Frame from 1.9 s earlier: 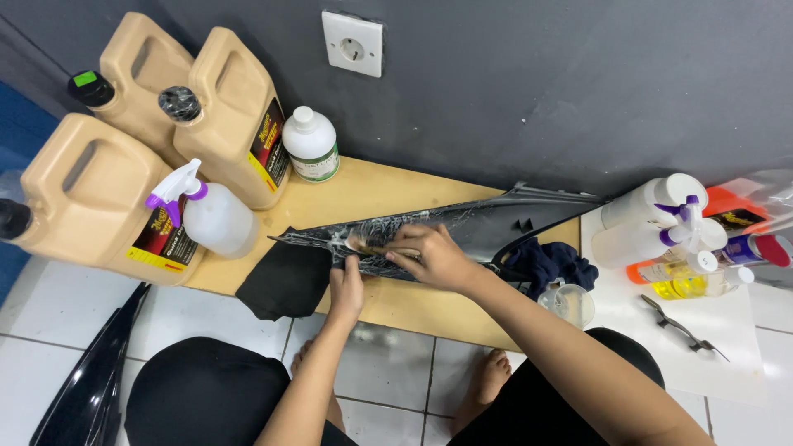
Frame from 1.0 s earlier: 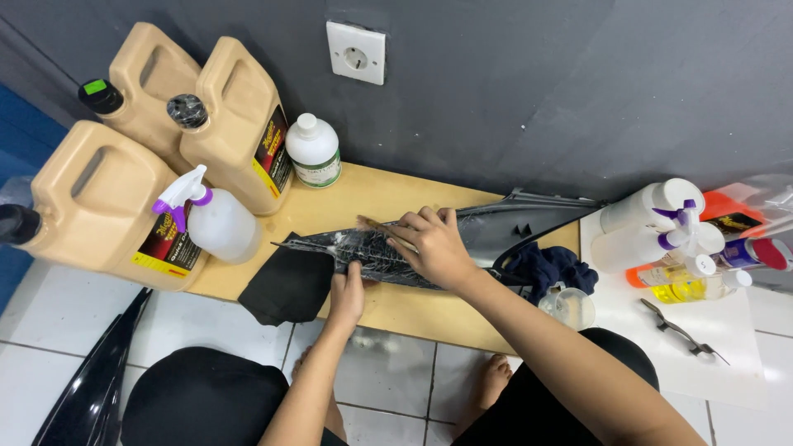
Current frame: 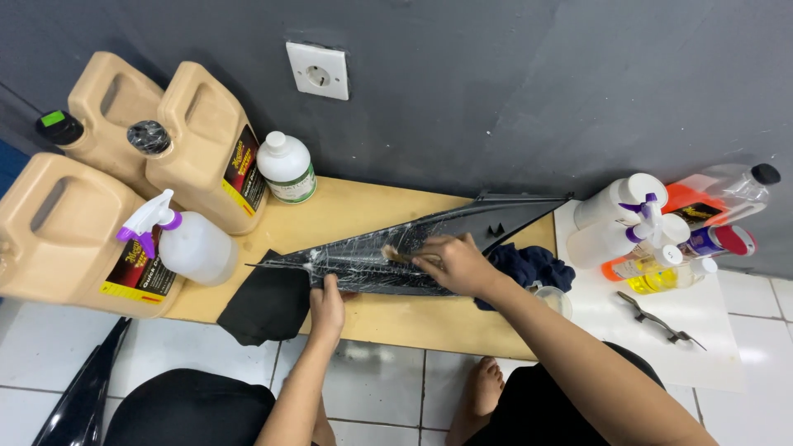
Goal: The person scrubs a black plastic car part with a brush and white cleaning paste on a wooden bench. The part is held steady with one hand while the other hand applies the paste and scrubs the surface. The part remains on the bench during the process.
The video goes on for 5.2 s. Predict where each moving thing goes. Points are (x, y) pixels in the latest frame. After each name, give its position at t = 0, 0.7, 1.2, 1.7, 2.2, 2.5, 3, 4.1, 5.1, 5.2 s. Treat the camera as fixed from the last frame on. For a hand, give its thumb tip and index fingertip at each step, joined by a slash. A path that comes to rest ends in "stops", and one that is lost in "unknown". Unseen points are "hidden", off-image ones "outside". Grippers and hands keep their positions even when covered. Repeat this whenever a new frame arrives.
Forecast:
small wooden-handled brush: (406, 256) (419, 229) (379, 241) (354, 244) (340, 248) (351, 245) (347, 251) (347, 264) (406, 234) (398, 266)
right hand: (416, 259)/(415, 261) (421, 228)/(422, 232) (380, 239)/(379, 245) (358, 239)/(355, 252) (354, 241)/(356, 259) (362, 235)/(375, 260) (356, 243)/(355, 255) (360, 257)/(358, 265) (409, 240)/(409, 237) (403, 262)/(402, 266)

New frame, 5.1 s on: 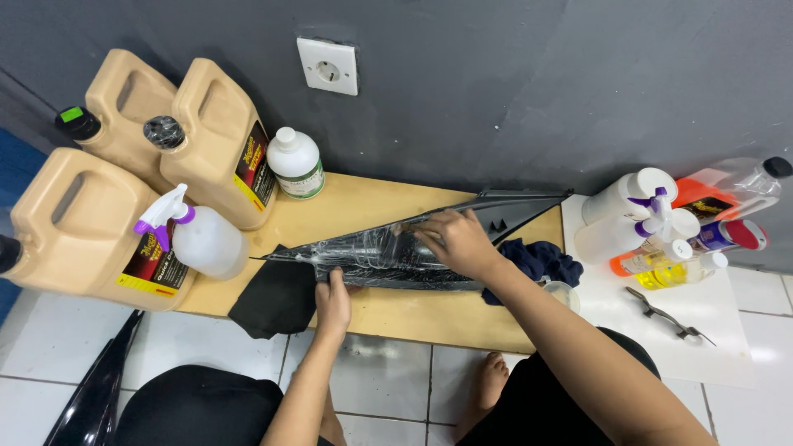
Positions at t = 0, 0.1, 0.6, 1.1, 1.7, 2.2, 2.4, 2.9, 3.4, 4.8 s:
small wooden-handled brush: (415, 229) (407, 261) (434, 232) (447, 228) (454, 253) (445, 249) (437, 268) (428, 264) (435, 244) (429, 245)
left hand: (337, 276)/(344, 280) (337, 277)/(345, 282) (335, 276)/(344, 281) (335, 268)/(359, 293) (367, 275)/(369, 265) (388, 292)/(390, 287) (388, 291)/(391, 291) (388, 290)/(391, 291) (384, 288)/(391, 290) (336, 292)/(324, 243)
right hand: (418, 235)/(418, 233) (412, 257)/(411, 262) (436, 236)/(441, 240) (447, 231)/(454, 233) (458, 250)/(466, 257) (449, 247)/(450, 246) (445, 257)/(445, 267) (433, 256)/(433, 262) (436, 244)/(439, 245) (433, 249)/(433, 250)

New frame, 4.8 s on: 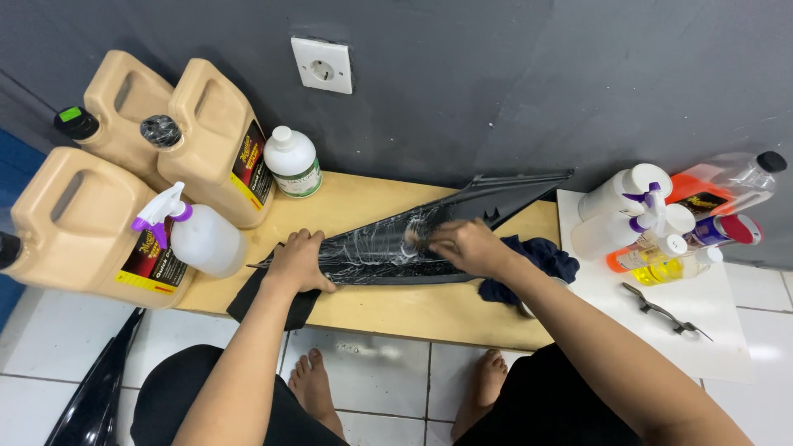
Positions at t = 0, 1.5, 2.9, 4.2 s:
small wooden-handled brush: (426, 242) (408, 233) (411, 228) (390, 234)
right hand: (429, 246)/(430, 247) (416, 251)/(415, 248) (416, 243)/(414, 237) (400, 242)/(380, 229)

